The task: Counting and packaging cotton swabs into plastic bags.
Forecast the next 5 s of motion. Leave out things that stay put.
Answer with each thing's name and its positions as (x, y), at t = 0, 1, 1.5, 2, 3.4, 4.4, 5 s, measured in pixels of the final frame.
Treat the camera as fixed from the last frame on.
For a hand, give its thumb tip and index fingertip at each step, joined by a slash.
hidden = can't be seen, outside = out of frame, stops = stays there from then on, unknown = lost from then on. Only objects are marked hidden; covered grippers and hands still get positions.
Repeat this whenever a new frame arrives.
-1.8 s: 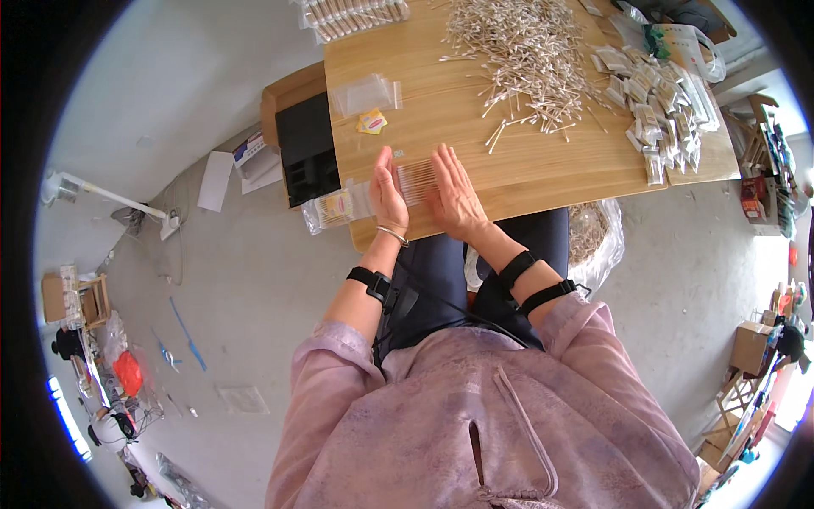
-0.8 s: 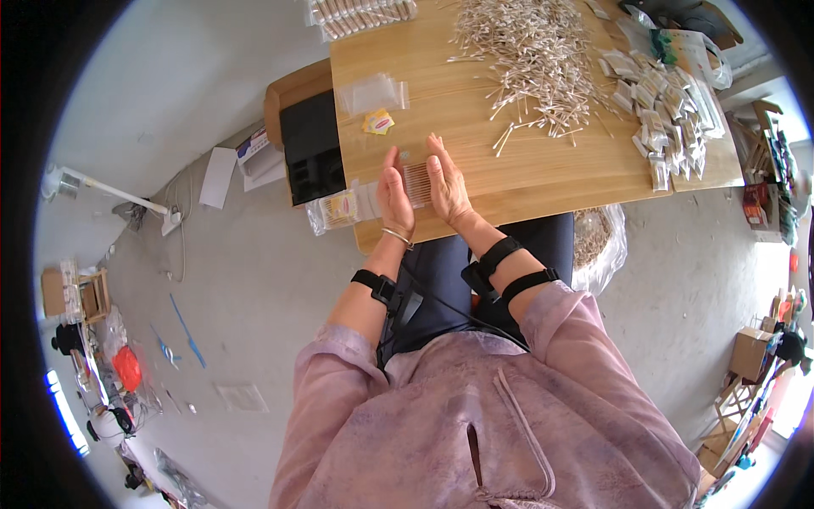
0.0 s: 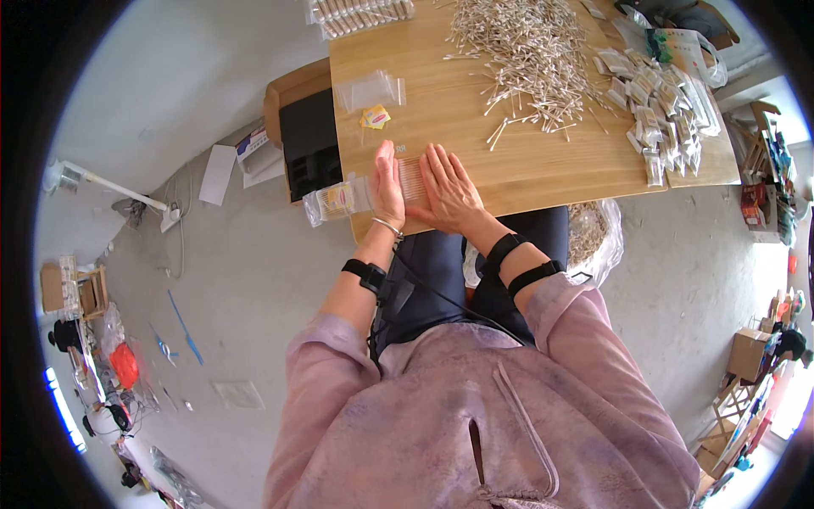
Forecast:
left hand: (376, 155)/(385, 141) (433, 218)/(418, 188) (437, 216)/(417, 185) (439, 209)/(415, 180) (434, 191)/(412, 169) (405, 158)/(400, 153) (400, 171)/(399, 154)

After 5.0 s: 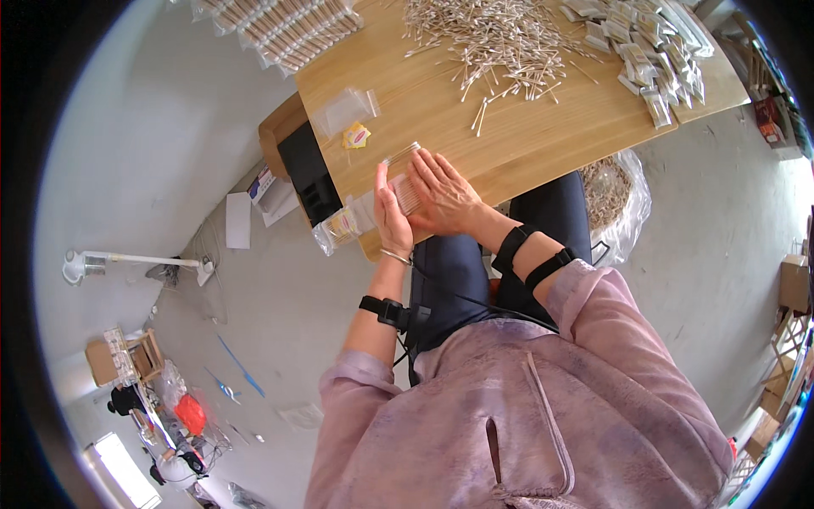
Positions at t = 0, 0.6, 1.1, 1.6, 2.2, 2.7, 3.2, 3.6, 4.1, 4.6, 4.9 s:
bunch of cotton swabs: (404, 192) (402, 195) (399, 195) (385, 201) (388, 198) (382, 201) (378, 201) (377, 204) (379, 205) (374, 211) (368, 215)
left hand: (388, 185)/(386, 166) (376, 192)/(381, 167) (373, 188)/(380, 168) (360, 196)/(367, 177) (360, 197)/(367, 177) (359, 196)/(362, 177) (349, 197)/(358, 174) (347, 198)/(359, 176) (349, 195)/(349, 174) (334, 214)/(322, 197) (331, 221)/(329, 211)
right hand: (408, 217)/(414, 163) (406, 211)/(411, 169) (404, 213)/(410, 170) (390, 221)/(389, 181) (391, 219)/(390, 183) (389, 221)/(392, 180) (385, 218)/(389, 176) (382, 220)/(386, 179) (382, 223)/(385, 178) (384, 226)/(384, 184) (373, 233)/(373, 190)

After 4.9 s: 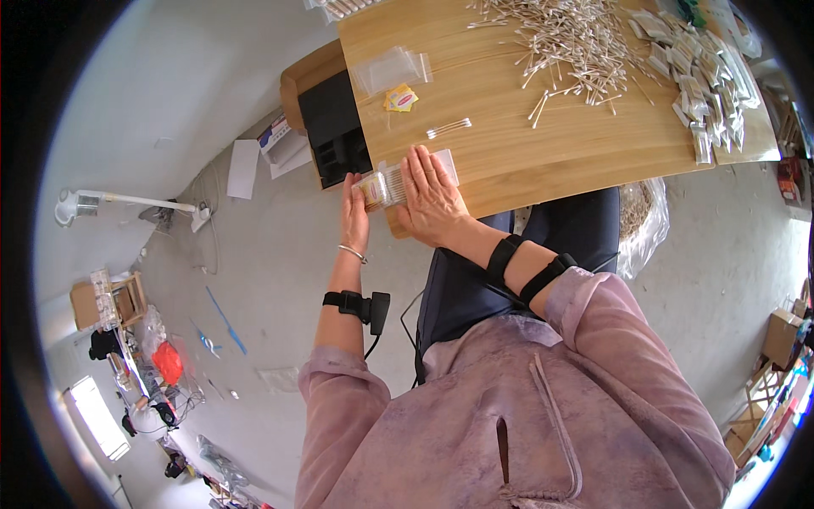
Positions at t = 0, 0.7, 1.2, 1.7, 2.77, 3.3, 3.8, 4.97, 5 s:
bunch of cotton swabs: (399, 185) (396, 183) (396, 185) (400, 184) (382, 189) (374, 192) stops
clear plastic bag with yellow label: (374, 190) (375, 191) (374, 192) (378, 192) (375, 192) (366, 195) (354, 199) stops
left hand: (353, 184)/(351, 173) (335, 186)/(342, 170) (345, 186)/(352, 165) (352, 183)/(355, 167) (354, 181)/(363, 167) (382, 205)/(391, 205) (380, 182)/(384, 180) (377, 189)/(381, 191) (376, 187)/(379, 189)
right hand: (402, 205)/(409, 159) (400, 172)/(409, 130) (401, 162)/(401, 129) (408, 158)/(403, 135) (378, 167)/(376, 144) (384, 173)/(366, 153) (374, 172)/(366, 162) stops

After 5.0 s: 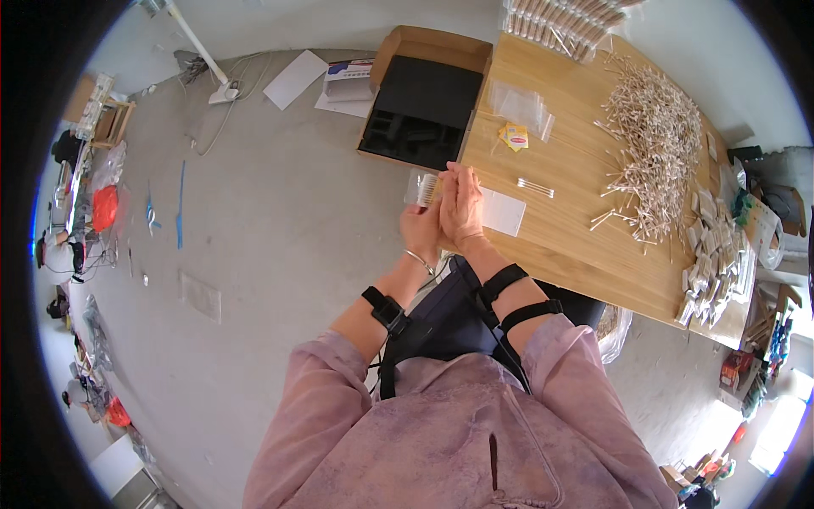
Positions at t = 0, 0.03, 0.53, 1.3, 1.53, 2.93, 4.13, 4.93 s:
bunch of cotton swabs: (431, 192) (431, 191) (432, 191) (430, 191) (429, 189) (383, 170) (574, 289) (568, 297)
clear plastic bag with yellow label: (425, 190) (425, 190) (428, 189) (428, 190) (427, 189) (383, 170) (574, 289) (568, 295)
left hand: (438, 191)/(437, 195) (438, 188)/(437, 191) (443, 190)/(442, 191) (433, 180)/(433, 182) (440, 183)/(438, 184) (376, 146)/(376, 156) (579, 319)/(583, 304) (584, 315)/(590, 297)
right hand: (447, 177)/(446, 166) (448, 176)/(447, 165) (450, 175)/(450, 166) (449, 174)/(451, 163) (448, 176)/(447, 164) (424, 170)/(453, 134) (619, 269)/(582, 236) (618, 284)/(584, 248)

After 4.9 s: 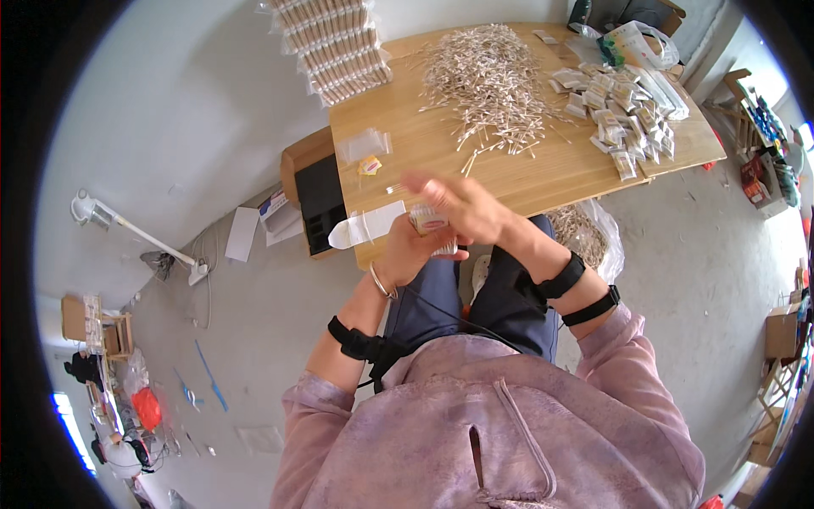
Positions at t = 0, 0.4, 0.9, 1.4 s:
right hand: (425, 182)/(412, 186) (450, 209)/(444, 196) (442, 208)/(444, 201) (446, 208)/(447, 203)

